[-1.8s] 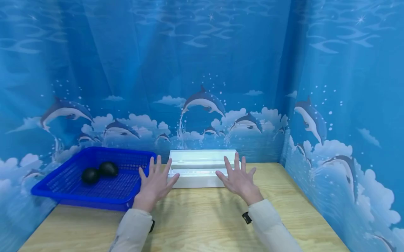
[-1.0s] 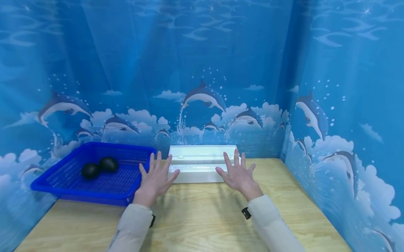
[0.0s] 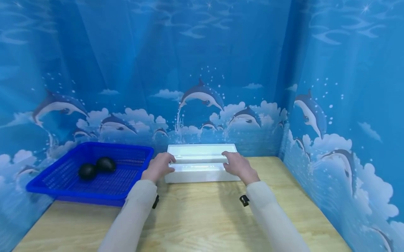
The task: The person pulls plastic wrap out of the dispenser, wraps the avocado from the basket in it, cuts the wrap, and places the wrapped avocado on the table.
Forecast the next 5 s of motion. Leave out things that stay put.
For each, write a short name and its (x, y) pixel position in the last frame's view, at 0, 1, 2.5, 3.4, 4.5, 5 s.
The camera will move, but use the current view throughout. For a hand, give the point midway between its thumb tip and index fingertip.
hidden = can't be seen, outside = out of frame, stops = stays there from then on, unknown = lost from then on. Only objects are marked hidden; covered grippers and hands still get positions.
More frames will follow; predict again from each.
clear plastic wrap: (199, 167) (199, 166) (199, 157) (201, 153) (201, 147) (201, 145)
left hand: (174, 166) (172, 166) (169, 155) (168, 145) (166, 134) (165, 129)
right hand: (222, 160) (222, 160) (226, 152) (228, 144) (229, 134) (230, 129)

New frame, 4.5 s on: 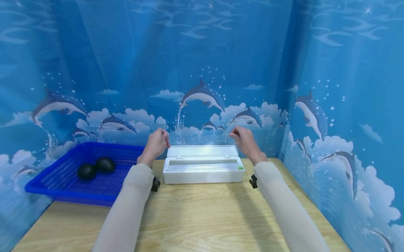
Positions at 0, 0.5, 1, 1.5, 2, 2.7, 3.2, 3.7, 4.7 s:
clear plastic wrap: (201, 148) (202, 146) (202, 143) (202, 143) (202, 143) (203, 151) (203, 167) (203, 182) (205, 197)
left hand: (167, 135) (165, 129) (165, 126) (163, 123) (163, 121) (165, 135) (167, 154) (172, 183) (167, 217)
right hand: (229, 135) (231, 130) (232, 127) (233, 125) (234, 124) (237, 141) (237, 163) (232, 194) (235, 220)

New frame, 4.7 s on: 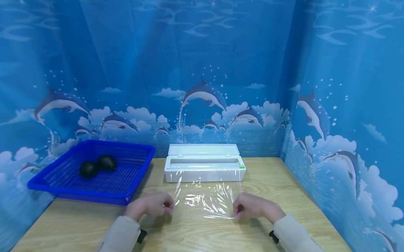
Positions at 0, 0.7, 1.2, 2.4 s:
left hand: (168, 215) (168, 220) (170, 223) (169, 202)
right hand: (236, 219) (237, 222) (236, 224) (240, 196)

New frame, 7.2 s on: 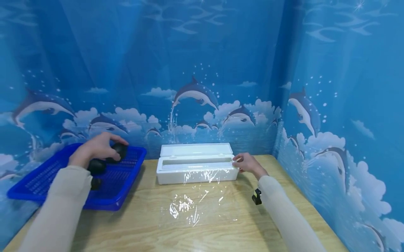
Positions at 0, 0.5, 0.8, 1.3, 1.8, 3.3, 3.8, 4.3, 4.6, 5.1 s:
dark avocado: (117, 152) (134, 161) (141, 167) (158, 174) (172, 177) (200, 194) stops
left hand: (122, 152) (139, 162) (145, 169) (160, 176) (173, 179) (199, 198) stops

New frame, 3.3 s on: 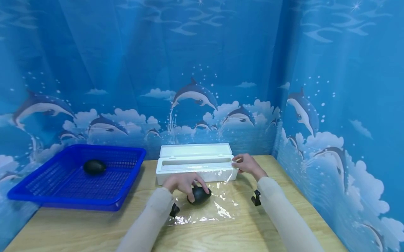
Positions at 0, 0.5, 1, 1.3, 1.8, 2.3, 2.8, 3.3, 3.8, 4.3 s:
left hand: (199, 198) (200, 198) (200, 197) (201, 199) (202, 199) (199, 195) (200, 195) (189, 196) (187, 216) (190, 222)
right hand: (232, 163) (232, 163) (232, 163) (232, 163) (232, 163) (232, 163) (232, 163) (232, 158) (215, 185) (208, 203)

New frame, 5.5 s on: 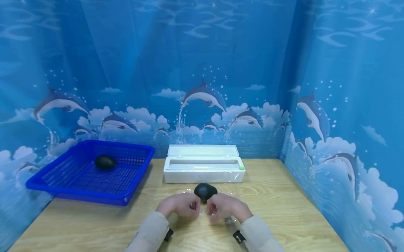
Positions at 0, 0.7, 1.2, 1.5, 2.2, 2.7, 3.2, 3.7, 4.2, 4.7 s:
clear plastic wrap: (205, 201) (204, 197) (206, 193) (206, 191) (206, 189) (206, 187) stops
left hand: (195, 214) (194, 205) (193, 198) (194, 189) (204, 182) (205, 183) (205, 181) (204, 188) stops
right hand: (209, 218) (215, 206) (222, 198) (220, 189) (218, 186) (215, 182) (206, 186) stops

